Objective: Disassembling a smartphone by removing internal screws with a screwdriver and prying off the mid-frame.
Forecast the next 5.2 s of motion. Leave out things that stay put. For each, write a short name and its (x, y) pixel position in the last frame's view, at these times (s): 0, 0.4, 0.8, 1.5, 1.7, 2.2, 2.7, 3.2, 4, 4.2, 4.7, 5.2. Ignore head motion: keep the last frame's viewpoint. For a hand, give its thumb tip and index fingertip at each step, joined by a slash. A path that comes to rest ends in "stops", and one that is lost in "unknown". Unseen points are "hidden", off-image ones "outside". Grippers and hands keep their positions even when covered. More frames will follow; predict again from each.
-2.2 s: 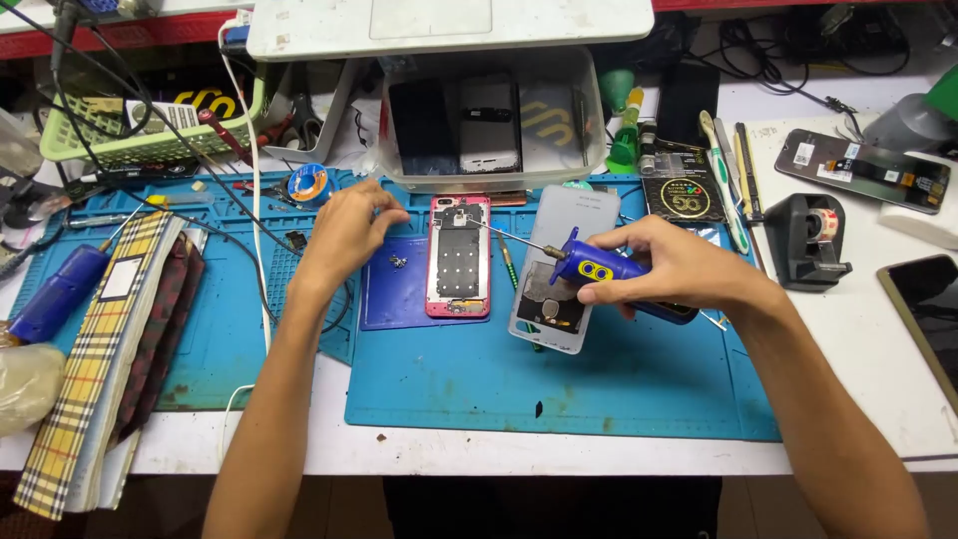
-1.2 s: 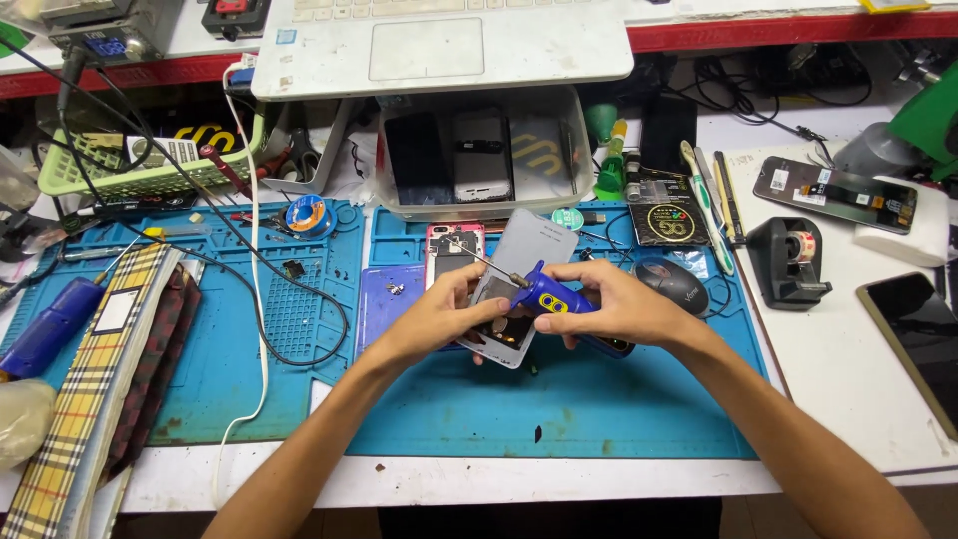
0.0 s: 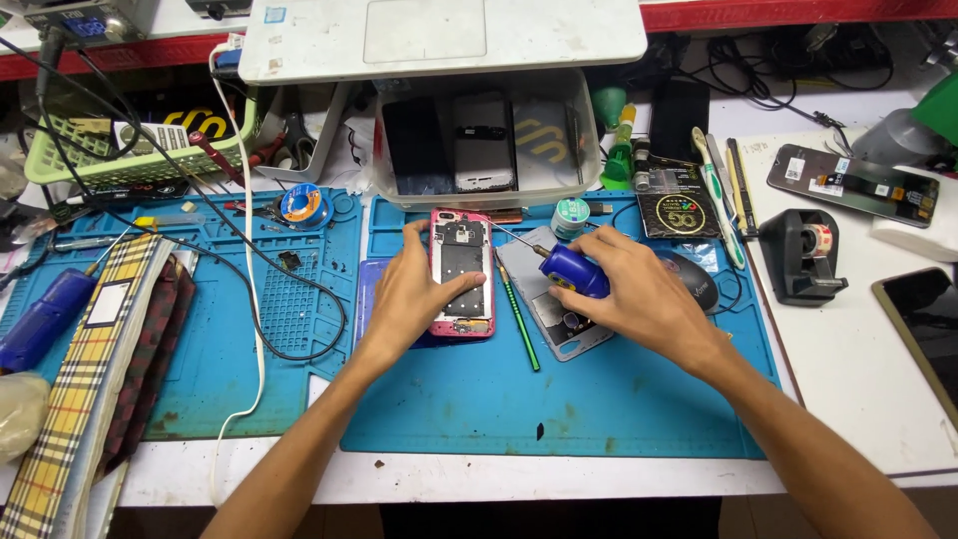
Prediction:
blue electric screwdriver: (576, 273) (556, 283) (558, 272) (555, 282) (553, 283) (554, 286) (553, 294) (552, 299) (550, 302) (553, 297) (561, 276) (560, 276)
left hand: (487, 279)/(429, 227) (485, 267)/(457, 231) (481, 272)/(467, 236) (444, 226)/(490, 209) (445, 229)/(492, 210) (445, 230)/(493, 211) (444, 232)/(495, 217) (443, 230)/(504, 246) (446, 236)/(504, 241) (447, 236)/(504, 244) (452, 242)/(498, 229) (445, 234)/(503, 240)
right hand: (561, 298)/(569, 255) (536, 309)/(543, 274) (536, 293)/(541, 272) (536, 297)/(540, 280) (531, 297)/(537, 281) (532, 301)/(536, 287) (533, 313)/(533, 295) (532, 316)/(533, 298) (535, 322)/(533, 300) (535, 317)/(534, 295) (544, 288)/(549, 269) (542, 286)/(545, 275)

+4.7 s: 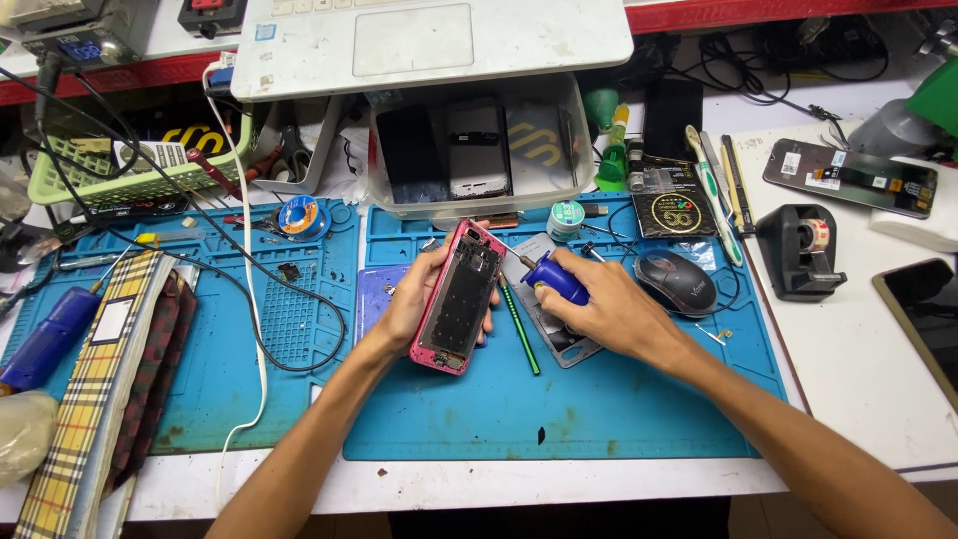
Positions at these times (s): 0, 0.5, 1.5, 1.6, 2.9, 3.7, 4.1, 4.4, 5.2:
pink smartphone frame: (458, 298) (455, 304) (479, 231) (473, 233) (400, 228) stops
blue electric screwdriver: (557, 281) (556, 281) (583, 284) (575, 293) (566, 280) stops
left hand: (448, 251)/(494, 236) (439, 244)/(499, 247) (442, 248)/(469, 230) (459, 257)/(471, 238) (443, 247)/(422, 190) (439, 245)/(418, 189) stops
right hand: (540, 294)/(545, 274) (538, 293)/(541, 281) (563, 258)/(541, 258) (551, 274)/(526, 274) (548, 301)/(557, 280) stops

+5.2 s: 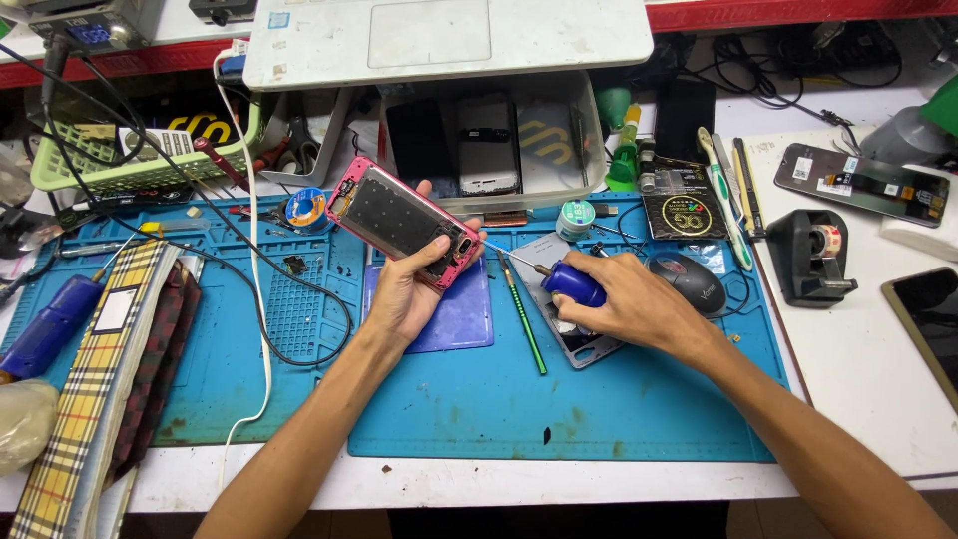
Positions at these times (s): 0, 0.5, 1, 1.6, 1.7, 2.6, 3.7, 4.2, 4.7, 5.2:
blue electric screwdriver: (575, 284) (575, 284) (574, 286) (572, 289) (571, 290) (571, 291) (567, 296) (565, 298) (565, 300) (560, 305)

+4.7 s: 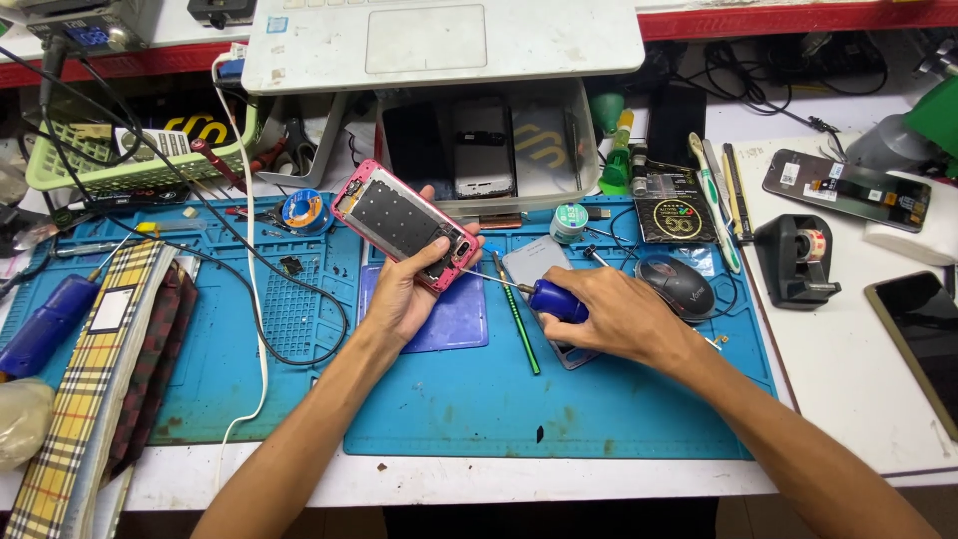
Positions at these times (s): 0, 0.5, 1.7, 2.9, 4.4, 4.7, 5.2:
pink smartphone frame: (407, 226) (408, 226) (407, 226) (487, 234) stops
left hand: (446, 244)/(426, 190) (447, 243)/(426, 189) (447, 241)/(430, 190) (455, 203)/(522, 236) stops

